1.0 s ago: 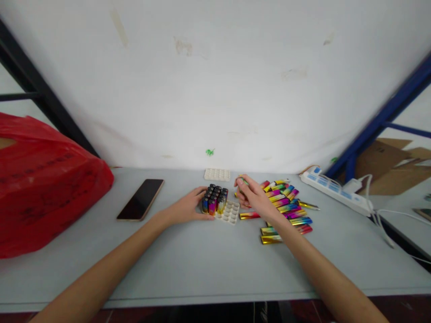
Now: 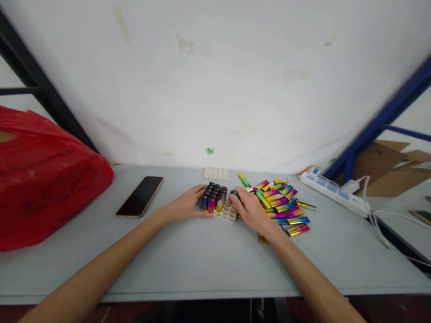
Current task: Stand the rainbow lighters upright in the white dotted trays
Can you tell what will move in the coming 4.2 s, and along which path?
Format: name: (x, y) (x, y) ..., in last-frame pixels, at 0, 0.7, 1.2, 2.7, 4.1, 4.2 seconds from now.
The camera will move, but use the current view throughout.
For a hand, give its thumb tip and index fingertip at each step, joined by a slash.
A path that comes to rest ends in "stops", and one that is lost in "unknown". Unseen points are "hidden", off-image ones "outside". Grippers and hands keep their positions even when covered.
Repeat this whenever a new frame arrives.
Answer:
green-gold rainbow lighter: (236, 196) (222, 208) (218, 204) stops
silver-gold rainbow lighter: (246, 189) (246, 189) (246, 189) hidden (230, 195) (230, 195)
right hand: (228, 194)/(233, 204) (210, 206)/(225, 215) (210, 210)/(226, 216) unknown

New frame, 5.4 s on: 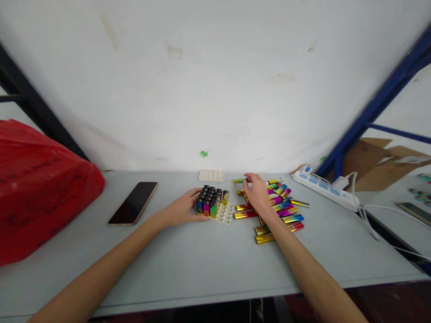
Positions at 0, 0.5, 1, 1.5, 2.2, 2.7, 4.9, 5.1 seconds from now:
green-gold rainbow lighter: (240, 181) (245, 191) (243, 184) (243, 193) (230, 201) (225, 202) (222, 198) (222, 198)
red-gold rainbow lighter: (244, 207) (244, 207) (244, 207) (244, 207) hidden hidden hidden (246, 193)
right hand: (244, 180)/(241, 176) (237, 178)/(239, 176) (234, 179)/(235, 187) (232, 189)/(241, 200) (223, 199)/(234, 208) (223, 198)/(232, 206) unknown

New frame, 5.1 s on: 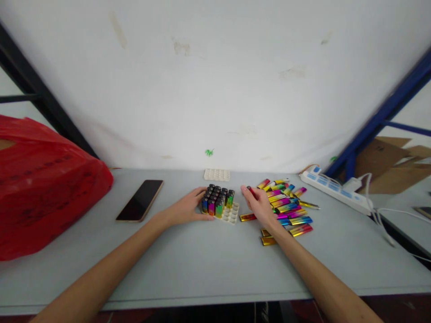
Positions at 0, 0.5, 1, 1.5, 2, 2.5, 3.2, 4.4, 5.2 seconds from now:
red-gold rainbow lighter: (253, 193) (250, 191) (239, 202) (230, 205) (228, 201) stops
green-gold rainbow lighter: hidden hidden hidden hidden (258, 197) (255, 187) (254, 193) (228, 206) (227, 208)
right hand: (239, 185)/(250, 201) (239, 186)/(244, 198) (230, 201)/(240, 210) (222, 205)/(235, 209) (256, 197)/(256, 194) (246, 190)/(251, 187) (241, 187)/(249, 201) (221, 209)/(234, 213) (249, 190)/(244, 188)

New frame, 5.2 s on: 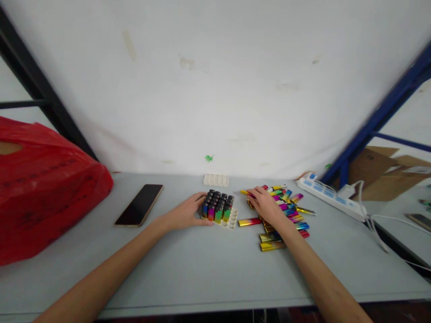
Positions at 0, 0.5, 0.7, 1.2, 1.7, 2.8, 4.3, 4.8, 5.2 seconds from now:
magenta-gold rainbow lighter: (247, 193) (249, 196) (247, 194) (249, 203) hidden (225, 217) stops
right hand: (248, 196)/(243, 194) (244, 187)/(245, 201) (241, 189)/(239, 197) (242, 192)/(251, 210) unknown

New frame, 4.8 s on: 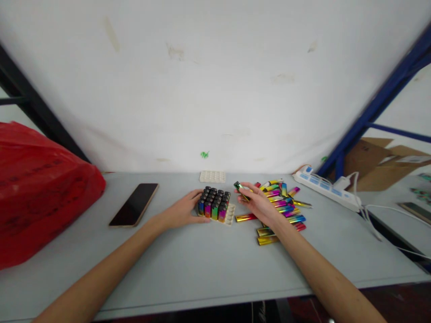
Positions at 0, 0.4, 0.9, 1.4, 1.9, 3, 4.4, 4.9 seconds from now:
green-gold rainbow lighter: (242, 191) (243, 188) (245, 189) (246, 196) (237, 194) stops
blue-gold rainbow lighter: hidden hidden hidden hidden hidden (274, 184) (268, 181) (250, 194)
right hand: (236, 190)/(238, 186) (234, 191)/(236, 185) (234, 186)/(238, 191) (239, 186)/(247, 203) (232, 192)/(234, 197) (267, 183)/(265, 178) (263, 174)/(266, 177) (243, 183)/(251, 200)

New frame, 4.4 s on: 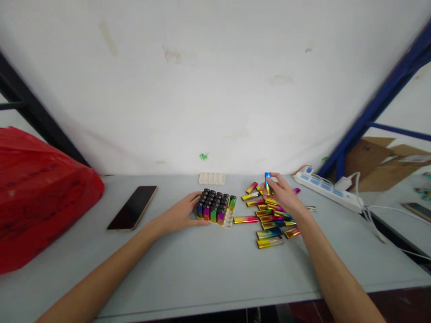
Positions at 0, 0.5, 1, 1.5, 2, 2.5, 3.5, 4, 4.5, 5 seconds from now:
blue-gold rainbow lighter: (267, 183) (249, 196) (246, 196) (233, 206) stops
green-gold rainbow lighter: hidden hidden hidden hidden hidden (269, 192) (265, 191) (256, 188) (253, 193) (251, 193)
right hand: (262, 176)/(265, 179) (243, 185)/(250, 202) (239, 185)/(237, 194) (227, 206)/(236, 208) (223, 207)/(236, 210) (264, 191)/(261, 187) (260, 189)/(259, 190) (248, 181)/(253, 192) (240, 183)/(249, 200) (239, 187)/(246, 199)

